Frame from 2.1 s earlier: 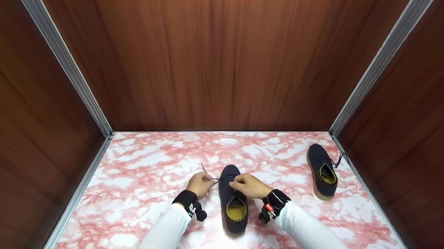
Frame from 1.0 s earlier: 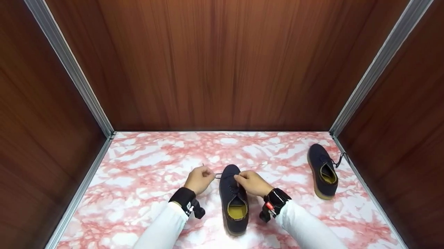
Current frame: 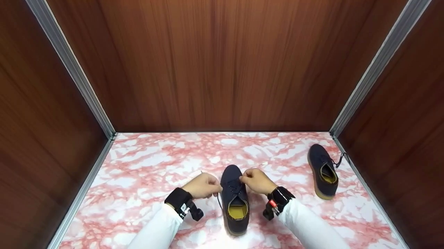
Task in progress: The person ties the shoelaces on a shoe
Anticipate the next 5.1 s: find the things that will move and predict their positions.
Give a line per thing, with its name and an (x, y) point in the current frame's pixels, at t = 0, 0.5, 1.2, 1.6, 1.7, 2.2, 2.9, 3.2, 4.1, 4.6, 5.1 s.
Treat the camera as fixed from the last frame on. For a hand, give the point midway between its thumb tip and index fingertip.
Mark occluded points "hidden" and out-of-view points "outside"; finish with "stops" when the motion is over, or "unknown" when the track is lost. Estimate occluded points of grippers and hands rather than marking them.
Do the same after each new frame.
dark shoelace: (231, 186) (235, 188) (236, 190) (235, 186) (235, 186) (236, 186) (239, 187) (239, 187) (240, 188) stops
left hand: (224, 190) (233, 193) (236, 193) (228, 179) (229, 178) (233, 180) (240, 184) stops
right hand: (246, 178) (248, 179) (247, 179) (246, 177) (245, 177) (244, 175) (243, 175) (243, 174) (245, 174) (251, 174) (247, 195)

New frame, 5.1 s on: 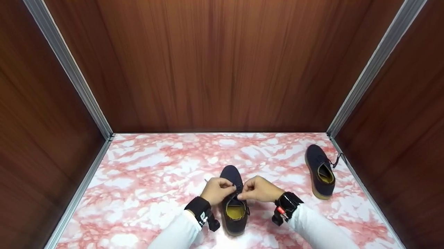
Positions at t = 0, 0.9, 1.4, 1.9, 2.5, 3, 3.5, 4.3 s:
right hand: (245, 195) (250, 193) (246, 192) (247, 189) (245, 187) stops

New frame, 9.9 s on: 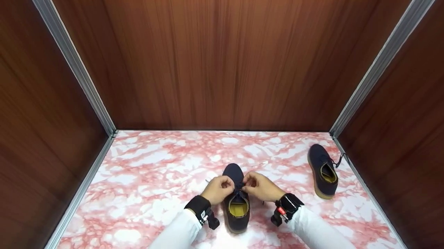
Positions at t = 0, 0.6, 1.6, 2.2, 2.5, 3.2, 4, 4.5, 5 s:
right hand: (247, 183) (247, 191) (254, 185) (251, 185) (255, 184) (258, 185) (255, 188) (257, 184) (261, 183)

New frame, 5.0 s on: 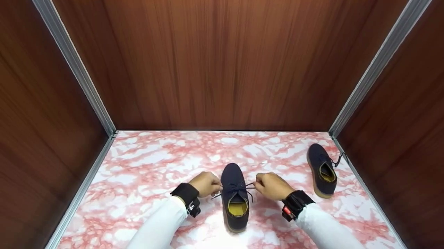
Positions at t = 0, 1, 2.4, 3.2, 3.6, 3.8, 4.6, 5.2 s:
left hand: (224, 188) (220, 191) (218, 192) (218, 195) (219, 192) (219, 189) (233, 198) (238, 216)
right hand: (260, 183) (266, 181) (270, 181) (269, 183) (269, 183) (268, 183) (258, 194) (249, 206)

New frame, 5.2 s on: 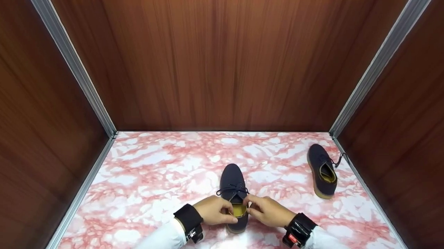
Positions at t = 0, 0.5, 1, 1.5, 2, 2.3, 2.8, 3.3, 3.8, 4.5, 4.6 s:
navy shoe with yellow lining: (234, 198) (234, 198) (229, 185) (216, 162) (203, 153) stops
dark shoelace: (234, 190) (234, 190) (231, 178) (218, 156) (204, 145) stops
left hand: (237, 217) (236, 220) (230, 205) (217, 176) (206, 162) (203, 159) (201, 157) (204, 158) (225, 161) (261, 171) (266, 172)
right hand: (249, 207) (247, 208) (240, 195) (226, 170) (216, 162) (213, 165) (224, 164) (255, 161) (293, 158) (338, 167) (339, 169)

